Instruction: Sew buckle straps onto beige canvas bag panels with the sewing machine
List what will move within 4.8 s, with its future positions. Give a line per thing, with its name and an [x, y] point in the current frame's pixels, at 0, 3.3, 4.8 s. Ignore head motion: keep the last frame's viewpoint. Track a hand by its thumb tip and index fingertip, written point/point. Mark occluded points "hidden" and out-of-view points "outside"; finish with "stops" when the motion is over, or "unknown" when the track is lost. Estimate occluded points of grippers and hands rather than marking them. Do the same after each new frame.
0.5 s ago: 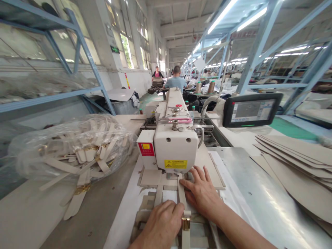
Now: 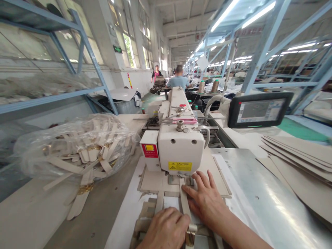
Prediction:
beige canvas bag panel: [303, 150] [233, 189] [198, 163]
left hand: [178, 226]/[184, 229] [159, 234]/[178, 221] [149, 179]/[160, 173]
right hand: [188, 197]/[182, 187] [197, 212]/[189, 206] [218, 199]/[215, 178]

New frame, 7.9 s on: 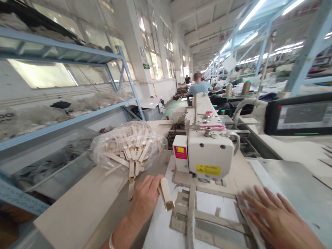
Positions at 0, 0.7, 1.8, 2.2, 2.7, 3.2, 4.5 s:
beige canvas bag panel: hidden [229, 179] [225, 175] [224, 176] [225, 178] [224, 177] [221, 182]
beige strap with gold buckle: [167, 196] [216, 220] [216, 196] [218, 230] [225, 232] [224, 231] [216, 225]
left hand: [160, 183]/[164, 179] [205, 209]/[205, 205] [221, 204]/[226, 203] [212, 232]/[223, 233] [219, 227]/[225, 229] [218, 226]/[224, 229] [221, 244]/[214, 240]

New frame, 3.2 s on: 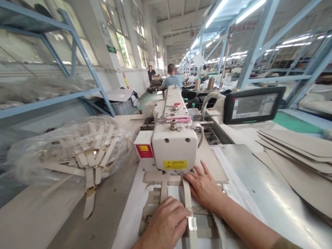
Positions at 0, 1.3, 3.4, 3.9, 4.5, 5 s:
beige strap with gold buckle: [192, 221] [185, 218] hidden hidden hidden hidden
beige canvas bag panel: [301, 145] [301, 145] [301, 145] [268, 163] [237, 180] [186, 169]
left hand: [187, 219]/[191, 221] [189, 237]/[183, 234] unknown
right hand: [189, 184]/[183, 177] [187, 196]/[180, 184] unknown

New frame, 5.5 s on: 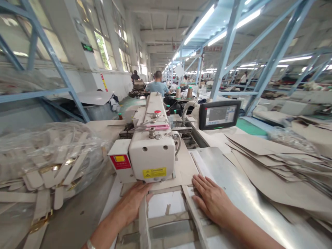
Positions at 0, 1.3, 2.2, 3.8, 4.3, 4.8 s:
beige canvas bag panel: [169, 172] [168, 177] [171, 178] hidden hidden [171, 174]
beige strap with gold buckle: hidden hidden hidden hidden [74, 155] [90, 199]
left hand: [152, 194]/[159, 184] [141, 201]/[151, 189] [144, 208]/[147, 193] [79, 172]/[74, 172] [87, 163]/[84, 160] [101, 193]/[96, 183]
right hand: [195, 196]/[192, 180] [191, 195]/[184, 182] [191, 198]/[186, 185] unknown

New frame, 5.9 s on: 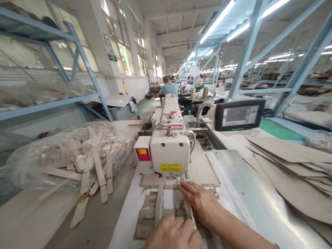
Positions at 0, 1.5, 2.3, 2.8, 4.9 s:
beige strap with gold buckle: [189, 211] [182, 206] [176, 213] [182, 224] hidden
right hand: [192, 203]/[179, 191] [184, 187]/[179, 181] [178, 196]/[174, 185] [180, 198]/[176, 184] [301, 158]/[306, 156]

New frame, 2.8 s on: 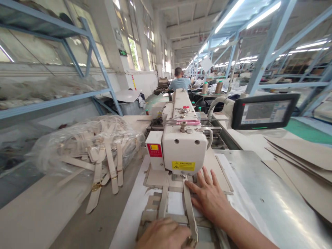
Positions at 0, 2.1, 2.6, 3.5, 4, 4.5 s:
beige canvas bag panel: [306, 152] [321, 154] [255, 170] [193, 170] [191, 171] [197, 168]
right hand: [189, 197]/[185, 182] outside [240, 200]/[232, 201] [212, 208]/[205, 179] [211, 198]/[205, 181] [211, 195]/[212, 179]

